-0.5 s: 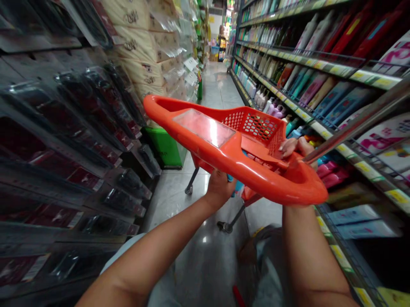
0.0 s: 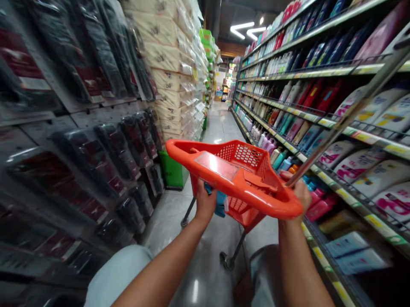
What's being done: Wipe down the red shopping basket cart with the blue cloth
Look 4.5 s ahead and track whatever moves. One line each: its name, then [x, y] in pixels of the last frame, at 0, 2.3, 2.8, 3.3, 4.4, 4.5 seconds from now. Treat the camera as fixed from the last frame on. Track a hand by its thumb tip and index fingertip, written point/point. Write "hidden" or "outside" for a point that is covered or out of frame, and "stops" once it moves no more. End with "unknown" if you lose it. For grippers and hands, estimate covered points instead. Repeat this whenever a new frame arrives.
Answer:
red shopping cart: [237, 177] [254, 202] [249, 199] [243, 194] [253, 192] [259, 191]
blue cloth: [218, 201] hidden hidden [197, 221] [204, 227] [238, 241]
right hand: [304, 179]/[284, 179] [285, 201]/[285, 215] [283, 193]/[279, 207] [281, 193]/[277, 208] [279, 199]/[275, 214] [281, 198]/[276, 214]

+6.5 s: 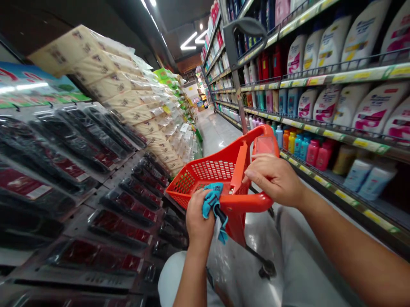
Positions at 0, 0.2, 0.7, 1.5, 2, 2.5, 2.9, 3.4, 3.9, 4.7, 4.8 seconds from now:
red shopping cart: [221, 183] [220, 179] [215, 173] [209, 177] [207, 180] stops
blue cloth: [213, 203] [214, 196] [225, 187] [232, 196] [210, 203] [190, 207] [190, 208] [186, 209] [200, 208] [225, 215] [230, 216]
left hand: [206, 204]/[210, 190] [208, 198]/[210, 186] [222, 191]/[222, 185] [226, 203]/[228, 195] [206, 206]/[204, 202] [188, 208]/[186, 206] [190, 209]/[186, 207] [190, 209]/[186, 207] [200, 206]/[197, 206] unknown
right hand: [247, 172]/[245, 186] [256, 161]/[255, 174] [247, 153]/[255, 160] [241, 151]/[249, 159] [239, 149]/[246, 157] [238, 149]/[245, 157] [240, 150]/[249, 158] stops

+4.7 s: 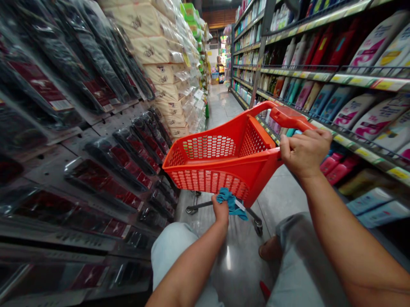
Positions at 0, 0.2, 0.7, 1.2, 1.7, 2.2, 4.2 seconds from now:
red shopping cart: [222, 160] [222, 160] [223, 160] [223, 161] [224, 161] [223, 161] [231, 168]
blue cloth: [223, 201] [228, 204] [222, 199] [195, 181] [192, 180] [178, 187] [188, 194]
right hand: [283, 137]/[286, 153] [284, 137]/[287, 152] [283, 137]/[287, 152] [284, 139]/[287, 153] [286, 140]/[289, 152] [239, 145]/[239, 149] [243, 164]/[249, 176]

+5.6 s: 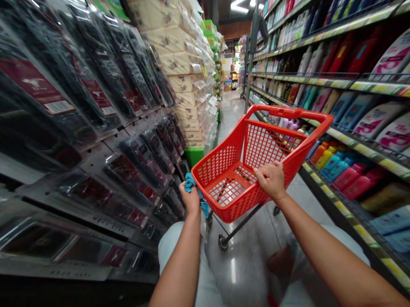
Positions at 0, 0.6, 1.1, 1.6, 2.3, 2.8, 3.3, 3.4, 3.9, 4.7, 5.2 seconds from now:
red shopping cart: [243, 169] [252, 174] [261, 166] [252, 164] [248, 155] [251, 153] [247, 152] [246, 153] [244, 158] [242, 159] [239, 160]
blue cloth: [192, 185] [210, 201] [236, 201] [231, 192] [226, 186] [223, 174] [218, 164] [217, 162] [219, 166] [214, 166] [214, 159]
left hand: [192, 182]/[189, 181] [212, 195]/[213, 192] [235, 201]/[234, 193] [230, 191]/[226, 184] [229, 187]/[223, 181] [227, 179]/[220, 172] unknown
right hand: [254, 167]/[260, 181] [270, 154]/[284, 168] [242, 195]/[250, 203] [246, 196]/[251, 206] [244, 194]/[252, 202] [241, 193]/[250, 201] [229, 184]/[241, 186] [226, 180]/[236, 178] [230, 182]/[236, 188] [244, 191]/[246, 195] [233, 177]/[233, 173]

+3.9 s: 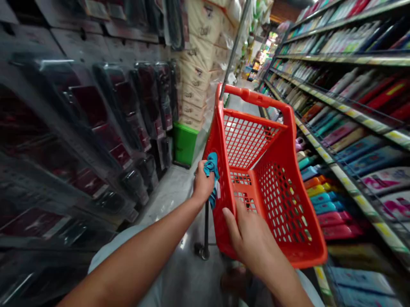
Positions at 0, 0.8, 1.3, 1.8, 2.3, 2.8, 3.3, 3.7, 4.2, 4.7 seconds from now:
red shopping cart: [256, 179] [253, 180] [247, 179] [245, 179] [245, 176] [245, 177] [243, 174] [244, 175] stops
blue cloth: [212, 171] [205, 166] [210, 159] [204, 159] [201, 153] [215, 151] [213, 162] [216, 167] [216, 165] [216, 176]
left hand: [211, 174]/[212, 166] [205, 165]/[207, 154] [205, 166]/[205, 154] [202, 166]/[203, 155] [200, 155]/[202, 145] [209, 159]/[209, 147] [213, 173]/[214, 163] [214, 177]/[215, 167] [211, 170]/[212, 160] [213, 177]/[210, 170]
right hand: [225, 210]/[228, 216] [242, 232]/[241, 236] [231, 202]/[230, 190] [232, 201]/[229, 190] [233, 201]/[230, 189] [231, 202]/[229, 190] stops

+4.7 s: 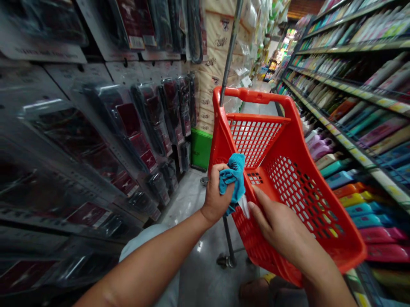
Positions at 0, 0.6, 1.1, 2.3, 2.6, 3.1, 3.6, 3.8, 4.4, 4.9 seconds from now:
red shopping cart: [266, 179] [287, 178] [282, 179] [272, 189] [276, 190] [272, 191] [268, 190] [271, 191] [271, 185] [263, 180]
blue cloth: [234, 177] [235, 183] [207, 165] [224, 163] [224, 157] [214, 146] [215, 151] [231, 168] [208, 151] [200, 149]
left hand: [231, 179]/[228, 171] [238, 195]/[235, 175] [214, 170]/[210, 157] [224, 170]/[220, 154] [221, 166]/[222, 153] [213, 149]/[212, 137] [214, 160]/[216, 149] [225, 170]/[227, 162] [208, 156]/[206, 148] [196, 150]/[192, 144]
right hand: [251, 203]/[246, 193] [257, 198]/[257, 179] [250, 206]/[248, 181] [269, 225]/[264, 198] [283, 220]/[269, 198] [278, 225]/[266, 206] [273, 222]/[262, 207] [274, 219]/[265, 204] [287, 218]/[274, 208] [265, 191]/[265, 195]

